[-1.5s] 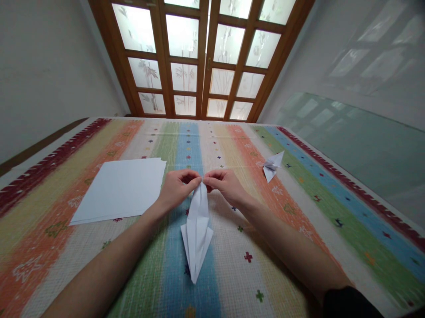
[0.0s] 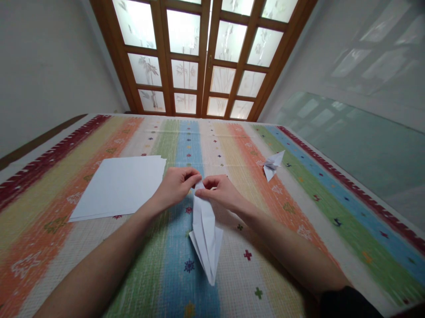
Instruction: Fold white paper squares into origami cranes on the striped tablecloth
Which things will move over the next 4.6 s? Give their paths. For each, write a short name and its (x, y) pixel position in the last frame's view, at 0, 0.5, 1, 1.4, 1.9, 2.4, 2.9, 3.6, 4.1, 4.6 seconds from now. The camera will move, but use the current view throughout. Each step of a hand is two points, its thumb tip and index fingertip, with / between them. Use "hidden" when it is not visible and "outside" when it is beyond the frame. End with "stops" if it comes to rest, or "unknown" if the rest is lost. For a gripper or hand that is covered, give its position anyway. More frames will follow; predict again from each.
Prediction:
partly folded white origami paper: (205, 232) (212, 222) (193, 213) (199, 216) (202, 212) (202, 209) (206, 208) (195, 219) stops
left hand: (201, 176)/(200, 185) (196, 168)/(197, 179) (192, 167)/(187, 179) (200, 172)/(196, 180) (202, 179)/(198, 186) (202, 185)/(196, 191) (201, 185)/(202, 184) (201, 175)/(195, 183) (202, 176)/(192, 186) (200, 174)/(193, 182)
right hand: (195, 192)/(201, 193) (198, 188)/(203, 196) (199, 191)/(199, 195) (196, 185)/(195, 189) (202, 179)/(202, 184) (204, 179)/(204, 185) (201, 182)/(203, 191) (199, 189)/(203, 200) (201, 188)/(206, 200) (198, 192)/(205, 202)

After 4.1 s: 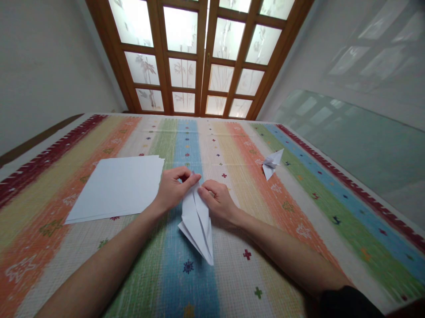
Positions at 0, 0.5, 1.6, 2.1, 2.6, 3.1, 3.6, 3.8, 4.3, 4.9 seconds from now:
partly folded white origami paper: (197, 222) (195, 221) (189, 209) (201, 206) (210, 212) (210, 213) (212, 213) stops
left hand: (200, 175)/(190, 186) (198, 174)/(191, 182) (190, 166)/(191, 177) (190, 199)/(203, 198) (201, 212)/(202, 209) (205, 209)/(194, 215) (209, 203)/(199, 211) (212, 208)/(204, 193) (218, 230)/(214, 201) unknown
right hand: (199, 188)/(205, 200) (197, 191)/(204, 201) (192, 196)/(194, 201) (204, 190)/(201, 187) (227, 213)/(218, 201) (215, 212)/(224, 221) (217, 214)/(215, 197) (218, 210)/(217, 192) (221, 210)/(220, 201) (216, 189)/(216, 194)

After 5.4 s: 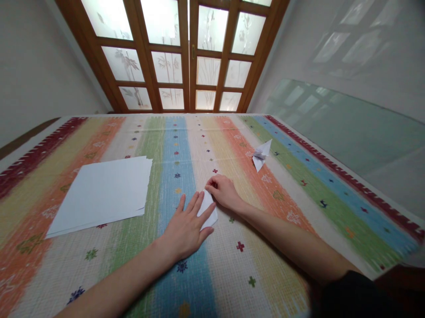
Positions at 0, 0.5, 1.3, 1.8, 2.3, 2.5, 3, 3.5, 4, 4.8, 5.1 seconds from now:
partly folded white origami paper: (207, 210) (206, 211) (203, 210) (201, 208) (200, 199) (201, 200) (203, 199) (202, 199) (199, 205) (197, 203) (189, 204)
left hand: (210, 228)/(214, 205) (211, 229)/(214, 205) (205, 258)/(212, 225) (199, 232)/(199, 220) (199, 220)/(196, 211) (199, 221)/(196, 210) (203, 212)/(196, 210) (200, 216)/(206, 205) (199, 224)/(201, 213) (188, 217)/(187, 212) (183, 212)/(179, 203)
right hand: (207, 185)/(207, 189) (209, 198)/(201, 194) (217, 198)/(212, 181) (216, 206)/(211, 194) (214, 207)/(209, 190) (215, 205)/(210, 189) (215, 193)/(208, 185) (209, 202)/(202, 185) (201, 205)/(192, 189) (209, 193)/(201, 191) (207, 223)/(208, 221)

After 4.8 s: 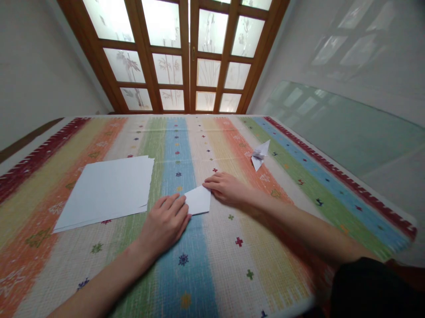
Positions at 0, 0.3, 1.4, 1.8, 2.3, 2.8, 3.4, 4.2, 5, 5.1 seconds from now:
partly folded white origami paper: (197, 201) (190, 201) (190, 205) (191, 204) (189, 206) (190, 207) (191, 203) stops
left hand: (190, 213)/(188, 209) (185, 209)/(181, 200) (183, 219)/(187, 197) (182, 211)/(183, 208) (177, 206)/(180, 208) (180, 199)/(178, 203) (180, 195)/(175, 201) (178, 200)/(179, 202) (179, 195)/(174, 200) (179, 195)/(173, 199)
right hand: (210, 191)/(202, 189) (207, 220)/(208, 218) (209, 257)/(195, 226) (202, 199)/(190, 196) (199, 201)/(195, 202) (200, 197)/(202, 200) (197, 193)/(204, 196) (201, 199)/(202, 200) (198, 192)/(203, 194) (198, 192)/(203, 194)

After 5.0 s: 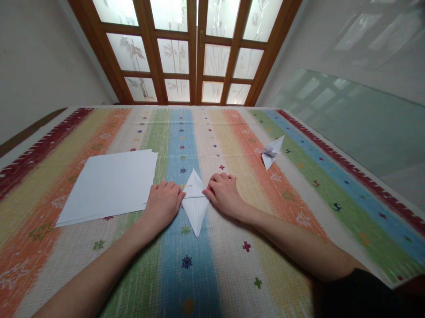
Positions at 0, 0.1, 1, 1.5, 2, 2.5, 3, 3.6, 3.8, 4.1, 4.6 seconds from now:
left hand: (183, 193)/(177, 197) (183, 192)/(177, 196) (182, 195)/(195, 186) (184, 193)/(186, 179) (183, 200)/(182, 202) (185, 192)/(179, 198) (184, 192)/(178, 196) (187, 196)/(200, 192) (184, 196)/(198, 191) (184, 197)/(199, 190) (186, 196)/(197, 187)
right hand: (203, 190)/(208, 192) (203, 190)/(208, 192) (208, 200)/(199, 190) (208, 197)/(208, 189) (207, 199)/(208, 201) (204, 192)/(208, 197) (203, 192)/(209, 194) (209, 204)/(201, 201) (212, 211)/(203, 204) (204, 194)/(201, 191) (196, 180)/(194, 178)

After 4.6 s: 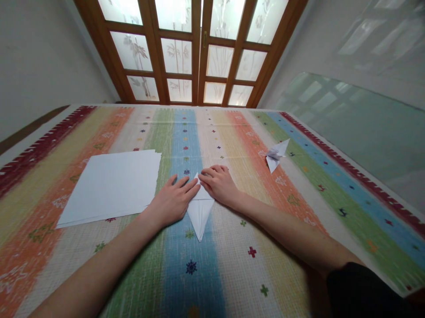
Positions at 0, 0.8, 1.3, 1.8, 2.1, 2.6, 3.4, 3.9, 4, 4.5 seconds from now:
left hand: (190, 198)/(201, 189) (188, 199)/(196, 190) (188, 200)/(199, 187) (189, 195)/(192, 184) (189, 197)/(185, 193) (192, 193)/(188, 195) (193, 201)/(199, 201) (194, 197)/(191, 189) stops
right hand: (200, 182)/(198, 180) (201, 183)/(196, 177) (200, 180)/(195, 172) (211, 194)/(215, 193) (207, 198)/(210, 192) (208, 199)/(206, 187) (216, 200)/(211, 201) (212, 194)/(208, 185) stops

